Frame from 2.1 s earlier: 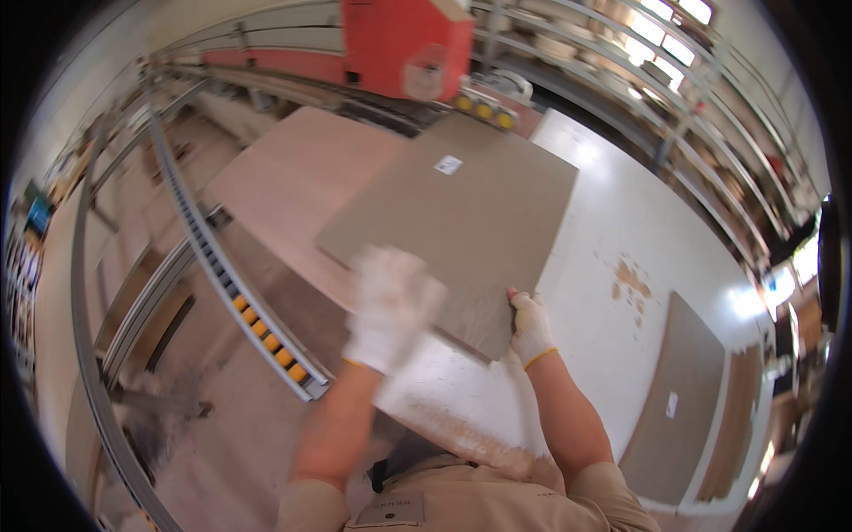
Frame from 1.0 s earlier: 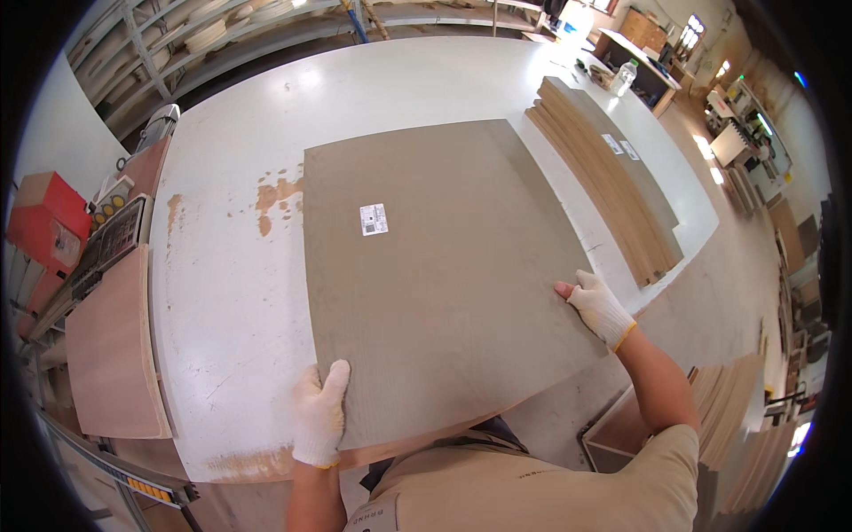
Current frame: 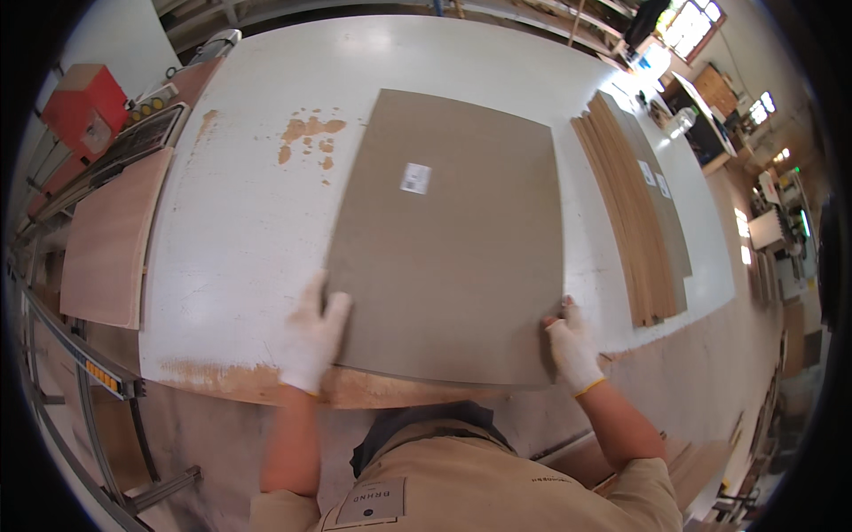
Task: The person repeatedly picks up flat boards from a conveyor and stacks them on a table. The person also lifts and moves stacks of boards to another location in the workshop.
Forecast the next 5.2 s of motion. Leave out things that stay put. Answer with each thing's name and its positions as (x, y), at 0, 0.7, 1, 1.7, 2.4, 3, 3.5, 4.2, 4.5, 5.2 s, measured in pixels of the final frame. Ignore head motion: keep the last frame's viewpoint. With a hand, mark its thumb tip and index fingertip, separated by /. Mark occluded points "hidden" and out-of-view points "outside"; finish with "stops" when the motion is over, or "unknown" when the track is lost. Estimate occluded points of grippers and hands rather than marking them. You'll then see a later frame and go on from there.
large gray-brown board with white label: (453, 237) (372, 257) (377, 267) (366, 356) outside outside (650, 511) (642, 525) (643, 525) outside
left hand: (343, 296)/(319, 273) (322, 407)/(284, 415) (365, 391)/(363, 391) (387, 496)/(387, 483) outside (722, 478)/(710, 482) (737, 447)/(733, 447) (730, 448)/(725, 453) (727, 451)/(722, 456) (723, 456)/(719, 461)
right hand: (550, 319)/(566, 301) (473, 124)/(476, 123) (442, 128)/(455, 128) (393, 181)/(389, 188) (220, 442)/(228, 449) outside outside outside outside outside

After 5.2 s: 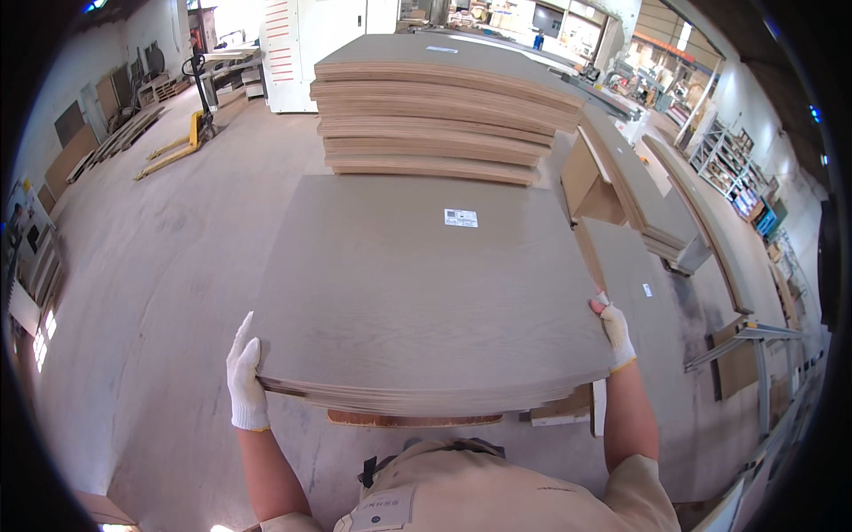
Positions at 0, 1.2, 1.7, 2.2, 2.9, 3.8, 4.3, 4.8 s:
left hand: (252, 341)/(251, 314) (343, 218)/(331, 202) (340, 206)/(332, 190) (337, 204)/(328, 187) (337, 203)/(330, 187) (337, 203)/(330, 186) (385, 203)/(372, 185) (371, 246)/(352, 223)
right hand: (589, 303)/(583, 279) (462, 225)/(463, 228) (465, 229)/(473, 222) (463, 228)/(471, 221) (461, 227)/(471, 219) (463, 226)/(471, 218) (502, 225)/(503, 232) (510, 259)/(513, 235)

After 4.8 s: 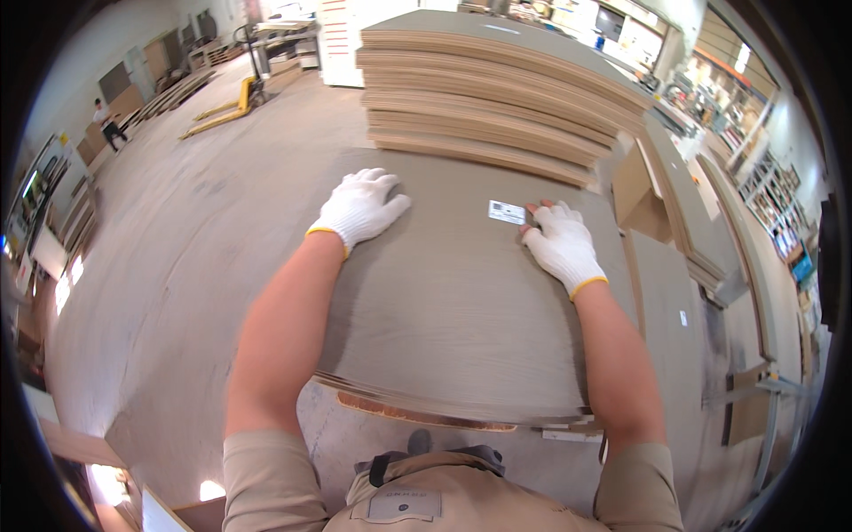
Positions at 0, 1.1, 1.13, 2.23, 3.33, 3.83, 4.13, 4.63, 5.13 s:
left hand: (402, 201)/(389, 181) (400, 196)/(392, 185) (399, 197)/(390, 185) (366, 182)/(362, 167) stops
right hand: (525, 231)/(532, 212) (509, 220)/(511, 211) (506, 222)/(508, 212) (451, 231)/(444, 220) unknown

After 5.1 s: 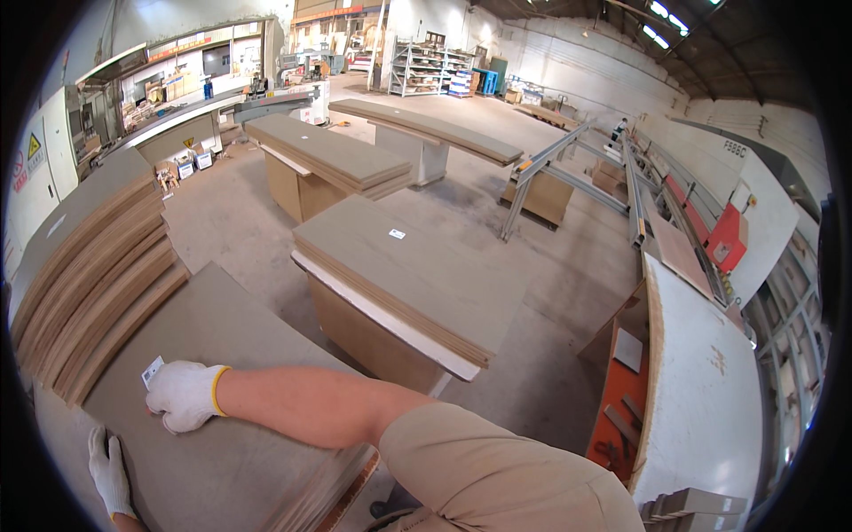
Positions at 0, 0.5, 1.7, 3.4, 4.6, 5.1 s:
left hand: (110, 442)/(98, 430) (111, 442)/(102, 432) (111, 441)/(104, 431) (90, 439)/(84, 427) (477, 354)/(464, 346) (480, 325)/(467, 320)
right hand: (173, 422)/(162, 413) (175, 422)/(162, 411) (175, 421)/(161, 409) (519, 310)/(517, 303) (662, 362)/(670, 360) (674, 353)/(679, 350)

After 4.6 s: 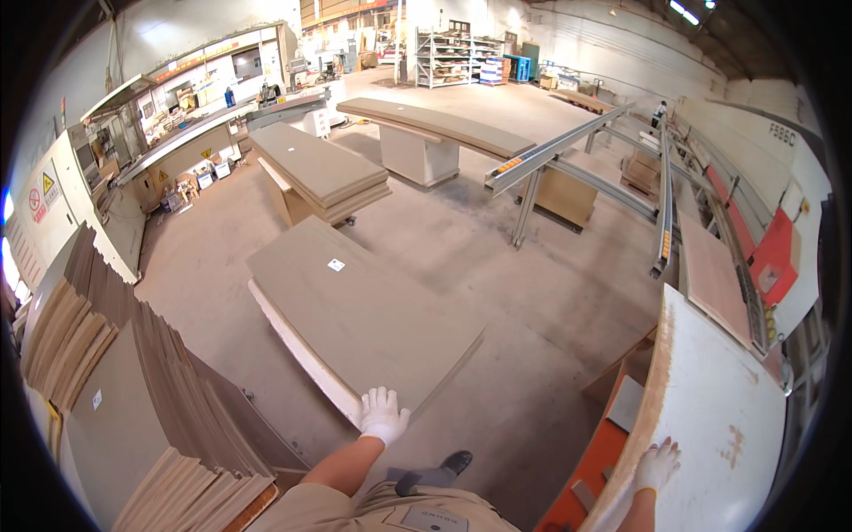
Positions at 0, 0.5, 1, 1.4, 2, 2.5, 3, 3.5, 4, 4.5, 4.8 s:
small gray-brown board with white label: hidden hidden hidden hidden (710, 207) (710, 207) (710, 207) (710, 207) (744, 260) (740, 280) (738, 319)
left hand: (404, 411)/(393, 399) (420, 375)/(408, 367) (425, 367)/(413, 356) (425, 368)/(413, 357) (409, 367)/(400, 354) (406, 368)/(397, 353) (440, 349)/(437, 333) (651, 301)/(662, 285) (717, 299)/(719, 290) (719, 329)/(719, 321) (724, 330)/(722, 330)
right hand: (655, 449)/(669, 444) (680, 430)/(690, 423) (683, 431)/(691, 427) (684, 434)/(691, 428) (674, 442)/(681, 437) (673, 442)/(680, 437) (669, 448)/(674, 445) (663, 453)/(675, 450) (666, 458)/(675, 458) (732, 372)/(727, 374) (728, 390)/(725, 390)

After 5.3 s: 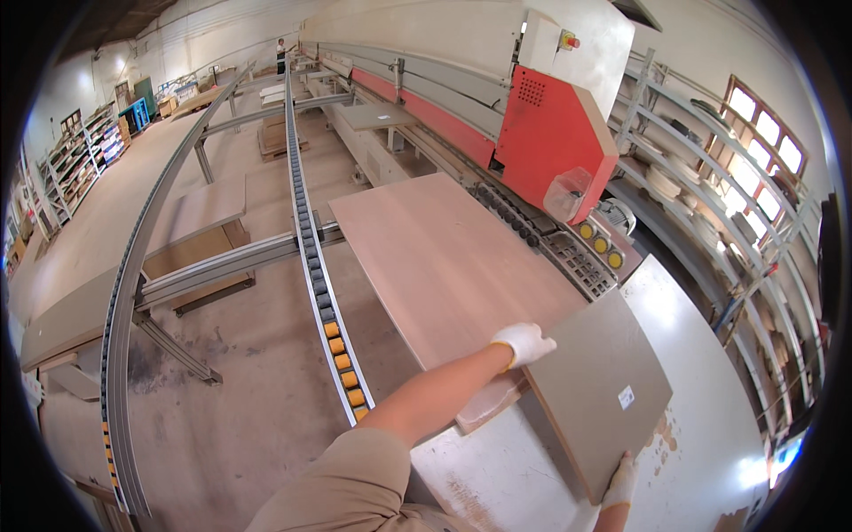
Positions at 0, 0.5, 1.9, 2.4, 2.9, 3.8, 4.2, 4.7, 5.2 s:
small gray-brown board with white label: (599, 386) (619, 493) (614, 487) (614, 487) (614, 487) (614, 487) hidden hidden hidden
small gray-brown board with white label: (374, 116) (374, 116) (374, 116) (439, 210) (609, 329) (649, 452) hidden hidden (708, 512)
left hand: (553, 345)/(531, 346) (578, 479)/(552, 472) (430, 293)/(438, 295) (406, 233)/(402, 232) (508, 286)/(509, 279) (518, 358)/(523, 342) (552, 487)/(554, 487) (569, 491)/(574, 465) (570, 486)/(579, 453)
right hand: (629, 452)/(624, 449) outside outside (622, 524)/(632, 517) (564, 356)/(574, 347) (622, 440)/(624, 452) outside outside outside

